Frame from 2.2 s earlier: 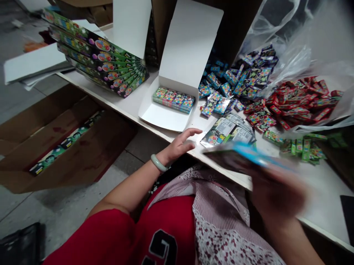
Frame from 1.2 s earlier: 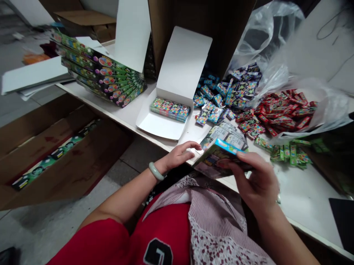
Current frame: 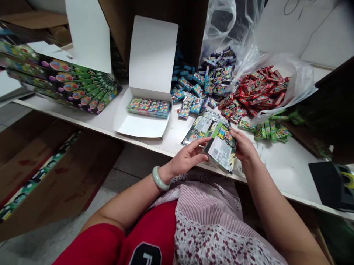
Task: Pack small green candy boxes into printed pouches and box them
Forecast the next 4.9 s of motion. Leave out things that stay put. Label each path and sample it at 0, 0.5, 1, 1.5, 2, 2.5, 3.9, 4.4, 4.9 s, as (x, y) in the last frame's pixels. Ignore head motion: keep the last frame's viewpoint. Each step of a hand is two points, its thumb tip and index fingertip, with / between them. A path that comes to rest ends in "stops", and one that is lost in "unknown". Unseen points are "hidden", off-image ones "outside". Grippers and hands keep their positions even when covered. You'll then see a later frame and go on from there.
printed green and black pouch: (221, 147) (221, 147) (220, 146) (213, 157) (207, 168) (208, 169) (211, 161) (210, 163) (208, 163)
left hand: (208, 158)/(213, 139) (207, 158)/(212, 139) (207, 150)/(211, 138) (202, 150)/(203, 133) (204, 154)/(208, 144) (204, 155)/(208, 146) (207, 142)/(210, 140) (212, 139)/(209, 140) (209, 142)/(209, 144)
right hand: (229, 131)/(229, 129) (229, 129)/(231, 126) (223, 132)/(222, 130) (226, 137)/(228, 131) (216, 154)/(214, 148) (215, 158)/(213, 151) (225, 149)/(225, 149) (220, 144)/(222, 146) (222, 149)/(219, 150)

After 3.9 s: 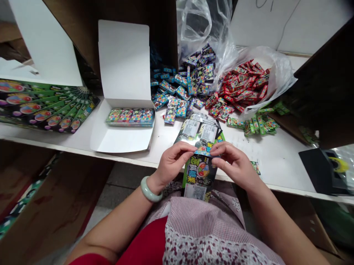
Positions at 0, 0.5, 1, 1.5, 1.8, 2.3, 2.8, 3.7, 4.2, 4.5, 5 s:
printed green and black pouch: (199, 175) (197, 177) (195, 178) (196, 181) (196, 183) (197, 180) (197, 180) (198, 180) (196, 180) (196, 179) (198, 176)
left hand: (193, 154)/(196, 151) (197, 150)/(194, 151) (194, 154)/(194, 156) (196, 156)/(193, 159) (198, 161)/(194, 162) (199, 155)/(199, 156) (197, 164)/(197, 163) (194, 159)/(197, 159) (191, 163)/(196, 162) (191, 163)/(192, 156) (192, 161)/(195, 155)
right hand: (212, 159)/(213, 159) (206, 153)/(209, 155) (208, 160)/(206, 162) (211, 166)/(207, 163) (212, 167)/(209, 164) (214, 164)/(208, 159) (213, 163)/(207, 159) (214, 164)/(206, 160) (213, 164)/(205, 161) (212, 163)/(206, 158) (213, 160)/(210, 159)

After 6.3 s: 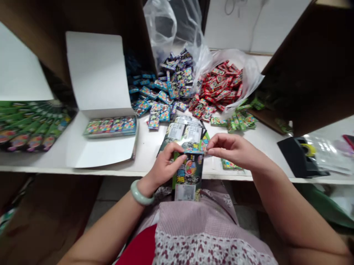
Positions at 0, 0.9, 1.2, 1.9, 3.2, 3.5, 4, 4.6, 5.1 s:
printed green and black pouch: (189, 175) (179, 177) (181, 177) (103, 123) stops
printed green and black pouch: (174, 135) (174, 135) (174, 135) (174, 135) (171, 145) (174, 140) (171, 143) (180, 147) (178, 166)
left hand: (183, 157)/(182, 154) (184, 156)/(178, 154) (184, 162)/(179, 150) (102, 126)/(112, 119) (163, 140)/(163, 134) (167, 138)/(171, 132) (159, 138)/(162, 131) (173, 163)/(175, 157) (168, 144)/(166, 133)
right hand: (208, 152)/(209, 152) (179, 151)/(186, 151) (183, 153)/(187, 152) (181, 147)/(182, 148) (177, 124)/(178, 123) (182, 132)/(179, 134) (180, 139)/(192, 110) (185, 145)/(187, 140) (186, 180)/(182, 167)

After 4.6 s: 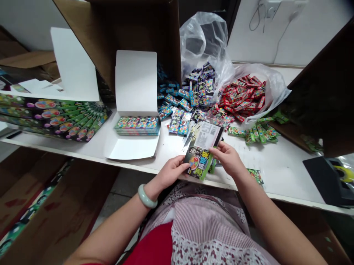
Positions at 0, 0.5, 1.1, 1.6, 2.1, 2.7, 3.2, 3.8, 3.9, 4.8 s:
printed green and black pouch: (202, 150) (200, 168) (207, 183) (202, 182) (200, 185) (202, 185) (211, 175) (214, 172) (214, 172) (200, 179)
left hand: (195, 164)/(196, 160) (192, 147)/(190, 136) (195, 158)/(198, 156) (197, 157)/(197, 154) (199, 156)/(195, 158) (198, 164)/(200, 163) (196, 154)/(197, 153) (198, 152)/(198, 151) (198, 152)/(198, 152) (206, 158)/(200, 155)
right hand: (207, 149)/(208, 145) (206, 183)/(201, 170) (225, 165)/(221, 165) (218, 162)/(218, 160) (213, 158)/(215, 163) (217, 168)/(216, 168) (226, 155)/(221, 148) (253, 151)/(250, 151) (256, 155)/(254, 156) (202, 152)/(206, 154)

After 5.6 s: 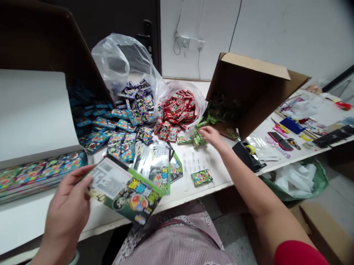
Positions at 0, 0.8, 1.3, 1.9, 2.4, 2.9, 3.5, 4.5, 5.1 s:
printed green and black pouch: (125, 190) (143, 182) (141, 183) (150, 178) (155, 183) (148, 183) (143, 181) (152, 185) (149, 184)
small green candy box: (198, 138) (192, 150) (159, 177) (175, 166) (172, 179) hidden hidden hidden hidden
small red candy box: hidden hidden hidden hidden hidden (170, 135) (171, 135) (161, 173) hidden
small purple candy box: hidden hidden (144, 137) (144, 137) (144, 137) (144, 137) (144, 137) (144, 137) (145, 147)
left hand: (96, 172)/(99, 166) (149, 182)/(148, 174) (156, 190)/(154, 179) (145, 198)/(144, 167) (146, 209)/(146, 174) (140, 200)/(137, 170) (135, 194)/(129, 165) (139, 208)/(132, 173) (132, 206)/(121, 171)
right hand: (199, 133)/(197, 133) (198, 141)/(197, 140) (161, 197)/(152, 166) (179, 177)/(174, 161) (177, 190)/(164, 172) (167, 154)/(165, 149) (175, 129)/(175, 128) (158, 161)/(156, 165) (148, 142)/(146, 143)

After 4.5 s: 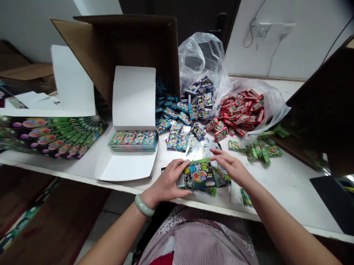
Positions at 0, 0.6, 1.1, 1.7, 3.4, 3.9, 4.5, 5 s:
printed green and black pouch: (195, 175) (193, 173) (184, 161) (194, 179) (192, 176) (192, 176) (187, 175) (195, 174)
small purple candy box: (198, 131) (199, 140) (219, 162) (226, 180) hidden hidden hidden hidden
small blue candy box: (182, 143) (182, 143) (182, 143) (182, 143) (177, 163) (182, 156) (202, 172) (238, 169)
left hand: (190, 192)/(191, 160) (186, 188)/(184, 155) (187, 180)/(183, 153) (190, 202)/(197, 168) outside (115, 175)/(115, 164) (198, 168)/(196, 158) (195, 195)/(199, 163)
right hand: (215, 157)/(209, 160) (203, 136)/(200, 136) (216, 170)/(220, 154) (233, 193)/(214, 173) (179, 162)/(187, 157) (189, 149)/(191, 145) (209, 192)/(201, 182) (237, 183)/(237, 159)

